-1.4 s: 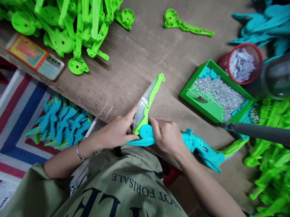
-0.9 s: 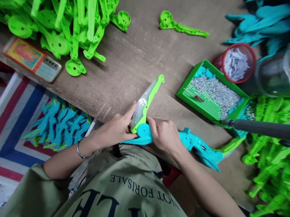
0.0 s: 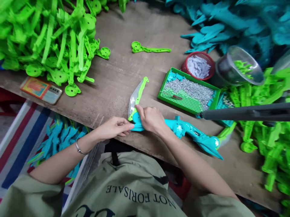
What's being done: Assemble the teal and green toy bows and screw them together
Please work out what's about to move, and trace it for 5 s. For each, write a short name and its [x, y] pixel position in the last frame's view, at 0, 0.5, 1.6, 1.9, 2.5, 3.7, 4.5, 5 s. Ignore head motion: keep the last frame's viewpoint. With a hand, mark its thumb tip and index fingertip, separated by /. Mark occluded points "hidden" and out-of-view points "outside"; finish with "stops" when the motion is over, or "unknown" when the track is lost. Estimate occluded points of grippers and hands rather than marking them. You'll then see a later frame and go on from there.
teal and green toy bow: [178, 128] [180, 125] [182, 125] [180, 125] [179, 123] [171, 125] stops
grey electric screwdriver: [240, 113] [240, 113] [240, 110] [261, 95] [231, 88] [163, 111] [259, 109] [241, 111]
left hand: [137, 126]/[131, 128] [133, 125]/[130, 122] [130, 118]/[126, 117] [127, 116]/[126, 116] [125, 116]/[124, 116] [123, 113]/[129, 116] [111, 113]/[115, 114] unknown
right hand: [133, 105]/[140, 116] [133, 100]/[138, 110] [231, 112]/[263, 108] [239, 88]/[241, 73] [215, 75]/[218, 75] [123, 109]/[127, 109] [237, 92]/[244, 92] [231, 96]/[236, 95]

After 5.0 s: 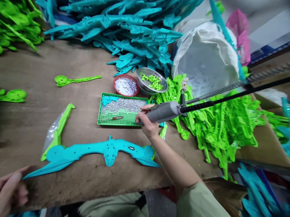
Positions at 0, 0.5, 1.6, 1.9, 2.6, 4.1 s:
grey electric screwdriver: [161, 113] [170, 114] [213, 190] [194, 168] [213, 140] [182, 116]
right hand: [138, 112]/[143, 109] [144, 112]/[147, 109] [170, 174]/[174, 171] [162, 167]/[163, 164] [174, 134]/[177, 128] [152, 114]/[155, 110]

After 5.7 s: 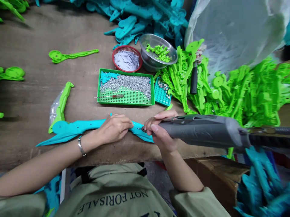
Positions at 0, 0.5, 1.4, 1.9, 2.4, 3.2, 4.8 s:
grey electric screwdriver: [197, 131] [203, 115] [214, 89] [183, 89] [201, 88] [162, 123] [226, 95]
left hand: [130, 126]/[133, 128] [131, 129]/[130, 128] [127, 133]/[134, 126] [130, 133]/[136, 126] [130, 139]/[136, 129] [133, 139]/[137, 132] [136, 136]/[139, 129]

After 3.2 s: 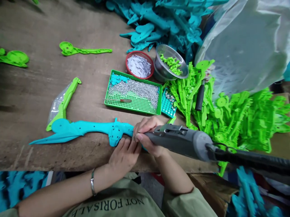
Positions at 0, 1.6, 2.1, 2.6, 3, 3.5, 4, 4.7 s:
grey electric screwdriver: [177, 140] [255, 128] [222, 154] [203, 138] [189, 101] [180, 100] [207, 123] [165, 132]
right hand: [134, 136]/[140, 132] [190, 112]/[197, 109] [179, 140]/[183, 136] [165, 137]/[168, 131] [156, 98]/[160, 93] [149, 96]/[153, 94] [161, 116]/[165, 108] [127, 136]/[132, 129]

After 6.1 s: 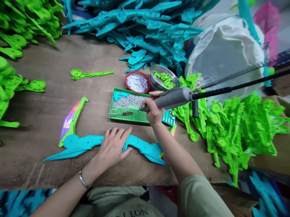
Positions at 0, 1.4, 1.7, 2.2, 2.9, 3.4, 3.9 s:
teal and green toy bow: [119, 142] [124, 145] [127, 143] stops
grey electric screwdriver: [169, 100] [149, 136] [176, 117] [161, 98] [178, 157] [173, 165] [159, 156]
left hand: [129, 144]/[131, 128] [127, 155]/[121, 135] [128, 154]/[121, 133] [128, 155]/[122, 133] [129, 153]/[121, 134] stops
right hand: [146, 96]/[150, 94] [117, 141]/[123, 136] [141, 117]/[144, 110] [139, 95]/[144, 93] [137, 153]/[141, 142] [136, 157]/[139, 149] [126, 162]/[132, 157]

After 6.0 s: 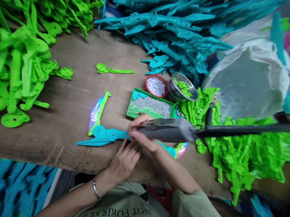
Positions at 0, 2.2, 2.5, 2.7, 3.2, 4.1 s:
teal and green toy bow: [131, 138] [132, 137] [133, 138] [138, 138] [139, 140] [135, 134]
grey electric screwdriver: hidden hidden [133, 128] [183, 115] [181, 101] [132, 120]

